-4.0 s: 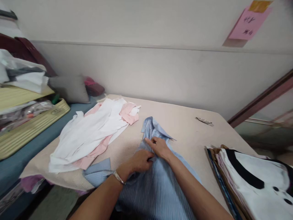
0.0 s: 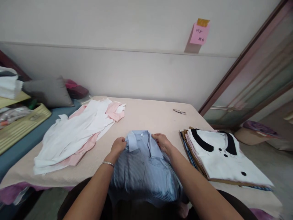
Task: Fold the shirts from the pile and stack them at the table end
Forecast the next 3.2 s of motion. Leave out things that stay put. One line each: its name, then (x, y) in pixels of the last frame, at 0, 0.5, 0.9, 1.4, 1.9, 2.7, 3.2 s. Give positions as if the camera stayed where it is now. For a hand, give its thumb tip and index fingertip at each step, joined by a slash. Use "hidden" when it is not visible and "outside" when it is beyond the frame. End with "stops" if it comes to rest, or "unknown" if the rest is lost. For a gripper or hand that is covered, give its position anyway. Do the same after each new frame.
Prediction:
light blue striped shirt: (144, 169) (144, 169) (150, 180) (151, 129) (153, 104) (139, 134) (137, 138)
left hand: (125, 144)/(124, 144) (125, 142)/(124, 144) (116, 139)/(116, 142) (99, 60)/(100, 60) (115, 110)/(120, 105) (101, 136)/(101, 138) (121, 169)/(128, 165)
right hand: (153, 135)/(154, 136) (165, 153)/(166, 155) (179, 148)/(186, 153) (205, 75)/(205, 79) (193, 114)/(185, 108) (171, 144)/(171, 142) (168, 142)/(170, 141)

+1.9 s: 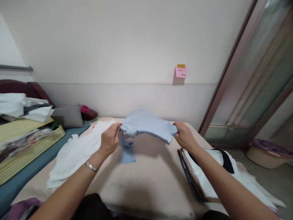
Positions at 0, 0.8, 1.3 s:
light blue striped shirt: (146, 125) (139, 151) (137, 154)
left hand: (119, 129)/(122, 126) (106, 152)/(105, 154) (121, 185)/(128, 181)
right hand: (178, 132)/(172, 127) (169, 162)/(170, 160) (166, 160)/(168, 159)

